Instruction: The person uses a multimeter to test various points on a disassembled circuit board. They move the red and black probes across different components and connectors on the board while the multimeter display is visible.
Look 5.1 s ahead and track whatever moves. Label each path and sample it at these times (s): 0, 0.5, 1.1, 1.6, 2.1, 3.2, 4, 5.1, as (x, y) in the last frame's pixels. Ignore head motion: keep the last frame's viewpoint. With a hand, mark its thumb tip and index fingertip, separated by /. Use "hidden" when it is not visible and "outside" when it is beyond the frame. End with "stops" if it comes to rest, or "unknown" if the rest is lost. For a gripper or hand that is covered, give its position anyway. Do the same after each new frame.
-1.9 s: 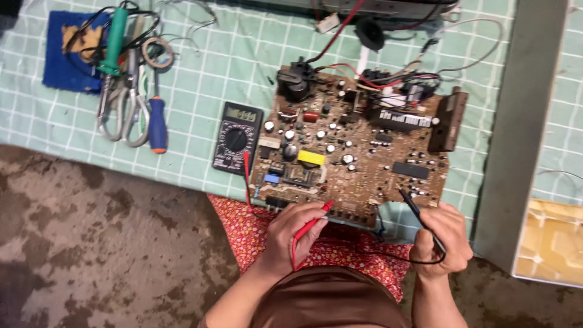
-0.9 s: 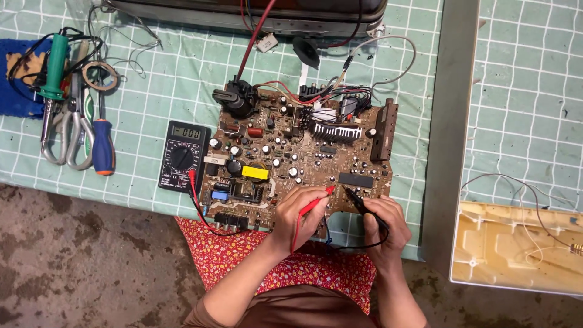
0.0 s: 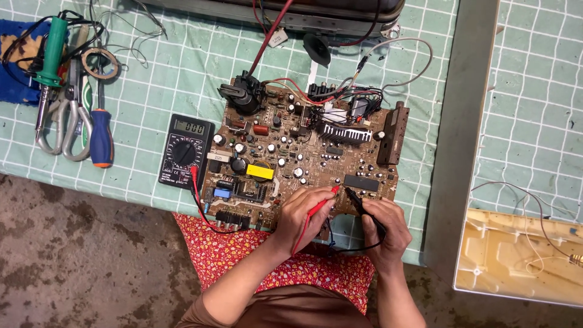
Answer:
red multimeter probe: (323, 200) (325, 201) (324, 202) (330, 212) (338, 215) (337, 215) (338, 215) (351, 207)
black multimeter probe: (362, 207) (363, 206) (366, 209) (380, 215) (381, 224) (380, 222) (392, 217) (392, 214)
left hand: (334, 202)/(333, 195) (335, 203)/(334, 195) (334, 203)/(334, 195) (340, 211)/(341, 208) (347, 218)/(350, 213) (346, 217)/(350, 213) (347, 218)/(348, 216) (361, 210)/(363, 205)
right hand: (365, 218)/(366, 207) (366, 219)/(365, 208) (371, 219)/(370, 209) (393, 229)/(386, 219) (394, 234)/(385, 229) (391, 228)/(383, 224) (402, 227)/(392, 218) (401, 221)/(392, 216)

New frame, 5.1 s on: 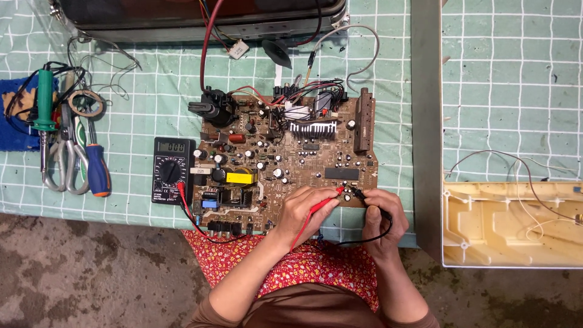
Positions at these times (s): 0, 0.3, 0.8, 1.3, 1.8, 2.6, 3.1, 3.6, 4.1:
red multimeter probe: (327, 200) (326, 200) (325, 199) (323, 200) (335, 176) (344, 180) stops
black multimeter probe: (367, 200) (366, 200) (364, 200) (384, 190) (381, 185) (384, 184) (383, 182) stops
left hand: (337, 201)/(338, 196) (336, 200)/(338, 195) (335, 200)/(336, 196) (331, 204)/(334, 197) (342, 179)/(343, 169) (351, 183)/(352, 177) stops
right hand: (376, 205)/(368, 202) (376, 205)/(367, 202) (376, 204)/(365, 201) (391, 197)/(385, 192) (390, 187)/(384, 182) (391, 184)/(385, 180) (391, 182)/(385, 179) stops

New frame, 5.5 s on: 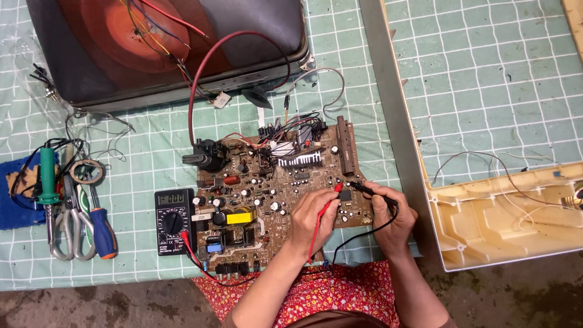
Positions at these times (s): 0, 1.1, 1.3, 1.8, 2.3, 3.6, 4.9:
red multimeter probe: (330, 200) (329, 199) (329, 199) (341, 209) (344, 208) (342, 206) (344, 215)
black multimeter probe: (369, 191) (369, 192) (373, 195) (384, 201) (383, 201) (381, 201) (385, 225)
left hand: (336, 201)/(338, 197) (334, 200)/(335, 193) (334, 201)/(334, 195) (350, 211)/(350, 207) (352, 209)/(353, 206) (349, 207)/(352, 204) (352, 215)/(354, 213)
right hand: (376, 192)/(376, 191) (374, 193)/(371, 192) (378, 195)/(376, 194) (391, 200)/(383, 200) (390, 198)/(382, 200) (386, 197)/(378, 199) (399, 232)/(383, 223)

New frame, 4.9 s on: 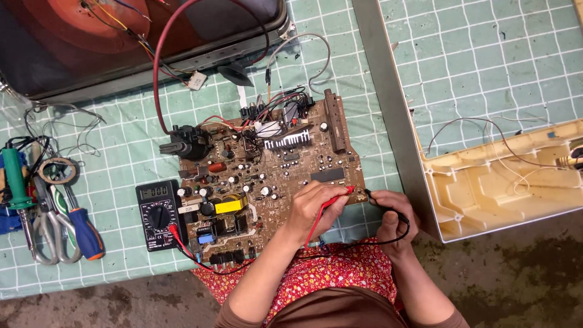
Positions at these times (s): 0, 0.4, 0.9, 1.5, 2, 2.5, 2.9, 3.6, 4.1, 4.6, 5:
red multimeter probe: (337, 197) (338, 198) (332, 203) (256, 230) (255, 198) stops
black multimeter probe: (381, 203) (379, 203) (375, 208) (321, 212) (292, 188) (295, 184) (292, 184) stops
left hand: (346, 196)/(348, 193) (346, 196)/(348, 193) (341, 201)/(343, 198) (265, 232)/(258, 227) (262, 200)/(263, 192) stops
right hand: (396, 210)/(379, 201) (392, 208)/(376, 201) (385, 212)/(374, 203) (324, 223)/(326, 212) (296, 193)/(293, 185) (299, 187)/(295, 181) (298, 188)/(294, 182) stops

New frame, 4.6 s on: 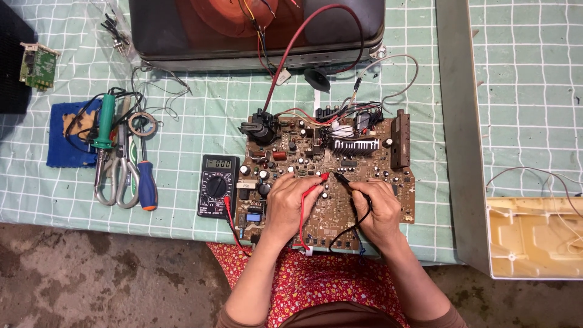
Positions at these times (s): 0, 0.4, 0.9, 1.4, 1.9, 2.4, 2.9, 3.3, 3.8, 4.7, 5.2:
red multimeter probe: (315, 184) (315, 185) (313, 185) (274, 188) (280, 183) (281, 185) (282, 184) (282, 183) (282, 185) (275, 183) (260, 183)
black multimeter probe: (350, 184) (350, 185) (349, 187) (343, 185) (323, 174) (322, 178) stops
left hand: (321, 187)/(321, 181) (321, 188)/(321, 182) (318, 188)/(320, 183) (278, 189)/(279, 184) (281, 183)/(285, 178) (282, 184)/(279, 169) (283, 183)/(279, 168) (284, 184)/(279, 171) (283, 183)/(277, 169) (273, 184)/(263, 170) (259, 184)/(254, 173)
right hand: (355, 192)/(351, 185) (356, 193)/(351, 185) (353, 193)/(349, 187) (347, 191)/(342, 186) (329, 177)/(324, 173) (327, 178)/(322, 175) (324, 183)/(320, 179) stops

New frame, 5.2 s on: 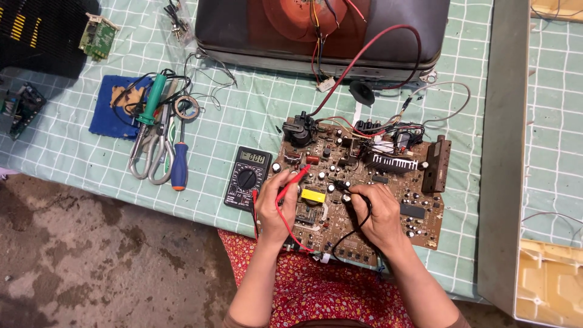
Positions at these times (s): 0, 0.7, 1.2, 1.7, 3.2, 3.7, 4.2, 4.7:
red multimeter probe: (293, 182) (258, 247) (279, 198) (316, 180) (324, 181) stops
black multimeter probe: (351, 190) (351, 192) (353, 188) (361, 183) (364, 182) (365, 182) (367, 183) (387, 198)
left hand: (292, 184)/(289, 172) (246, 285)/(257, 249) (280, 202)/(277, 194) (322, 180)/(322, 173) (328, 182)/(329, 176) stops
right hand: (354, 195)/(351, 192) (360, 200)/(355, 194) (361, 198)/(356, 190) (369, 190)/(365, 184) (370, 185)/(366, 184) (371, 187)/(368, 185) (374, 187)/(370, 185) (396, 203)/(393, 201)

